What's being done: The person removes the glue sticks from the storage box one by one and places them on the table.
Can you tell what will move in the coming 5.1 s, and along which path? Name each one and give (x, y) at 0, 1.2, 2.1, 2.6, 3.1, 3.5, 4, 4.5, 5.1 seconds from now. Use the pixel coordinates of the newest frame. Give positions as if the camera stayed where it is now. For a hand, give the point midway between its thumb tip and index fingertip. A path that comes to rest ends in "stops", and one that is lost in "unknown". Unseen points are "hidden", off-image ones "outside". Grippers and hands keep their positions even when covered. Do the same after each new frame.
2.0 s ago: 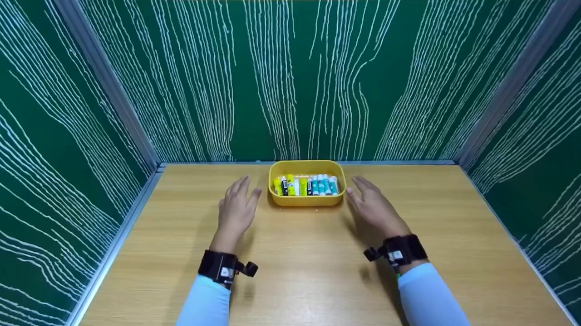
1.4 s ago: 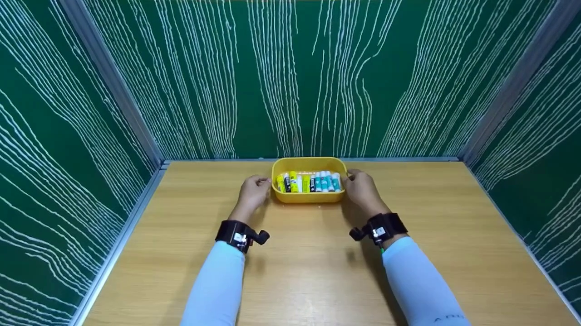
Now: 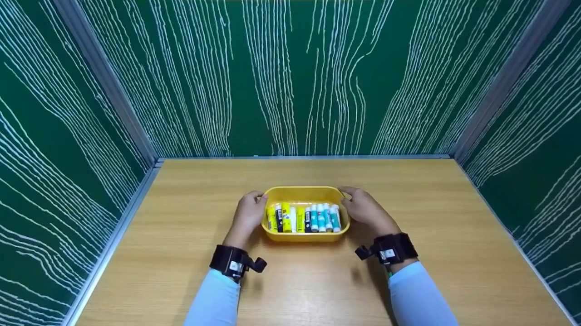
teal glue stick with white cap: (328, 218) (329, 221) (328, 219) (328, 219) (328, 217) (326, 211) (353, 203) (352, 222) (351, 229)
right hand: (352, 192) (353, 197) (336, 206) (329, 218) (330, 219) (331, 207) (360, 196) (359, 214) (355, 213)

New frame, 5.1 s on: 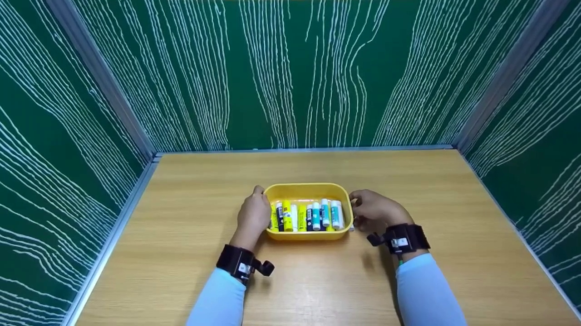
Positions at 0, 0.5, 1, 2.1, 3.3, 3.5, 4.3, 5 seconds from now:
teal glue stick with white cap: (326, 213) (326, 213) (326, 213) (326, 213) (326, 215) (326, 214) (332, 203) (361, 200)
right hand: (357, 206) (357, 205) (357, 205) (338, 191) (332, 215) (333, 215) (343, 194) (368, 191)

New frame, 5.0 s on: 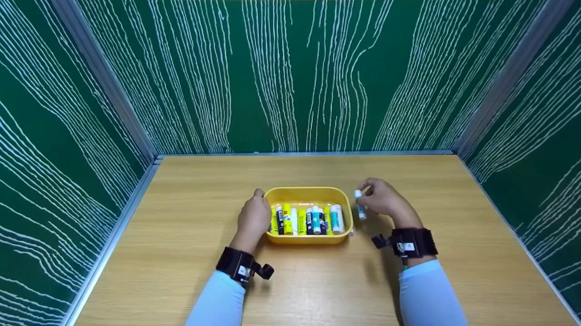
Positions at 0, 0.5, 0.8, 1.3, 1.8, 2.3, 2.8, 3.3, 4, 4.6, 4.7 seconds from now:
teal glue stick with white cap: (360, 205) (357, 220) (355, 220) (356, 222) (355, 222) (355, 221) (363, 218) stops
right hand: (368, 196) (365, 211) (363, 211) (365, 210) (362, 210) (363, 208) (359, 192) (329, 207) (321, 212) stops

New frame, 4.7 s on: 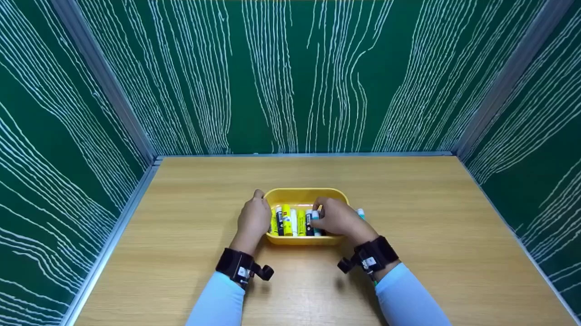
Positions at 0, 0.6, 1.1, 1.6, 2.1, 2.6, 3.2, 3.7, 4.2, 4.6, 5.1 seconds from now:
teal glue stick with white cap: (362, 215) (362, 215) (362, 215) (372, 224) (354, 223) stops
teal glue stick with white cap: (317, 222) (321, 219) (371, 206) (379, 222) (365, 223) stops
right hand: (322, 217) (327, 211) (376, 195) (385, 214) (371, 215) (367, 213) (370, 209) (370, 212) (370, 210) (373, 204) (347, 198)

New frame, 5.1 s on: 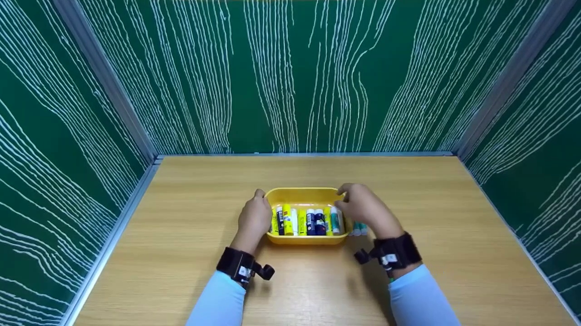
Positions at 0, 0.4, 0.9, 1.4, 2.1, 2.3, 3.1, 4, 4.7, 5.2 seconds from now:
teal glue stick with white cap: (335, 220) (335, 220) (335, 218) (336, 217) (370, 206) (370, 214) (368, 221) stops
right hand: (348, 198) (340, 206) (345, 216) (343, 206) (377, 198) (377, 206) (375, 213) (374, 208) (358, 190) (332, 207)

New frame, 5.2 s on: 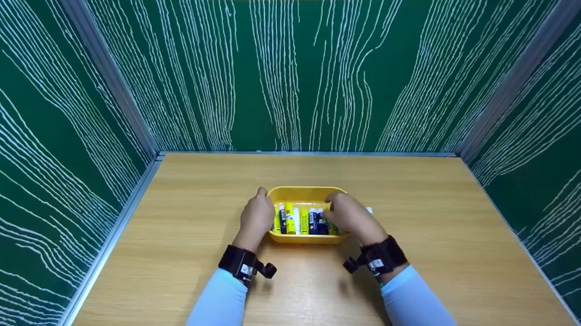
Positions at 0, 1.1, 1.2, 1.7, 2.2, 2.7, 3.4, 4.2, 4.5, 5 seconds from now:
dark navy glue stick with white cap: (322, 222) (321, 221) (322, 220) (319, 219) (319, 216) (344, 198) (376, 199) (379, 219) stops
right hand: (335, 206) (329, 211) (328, 212) (325, 213) (328, 214) (353, 190) (384, 189) (387, 210) stops

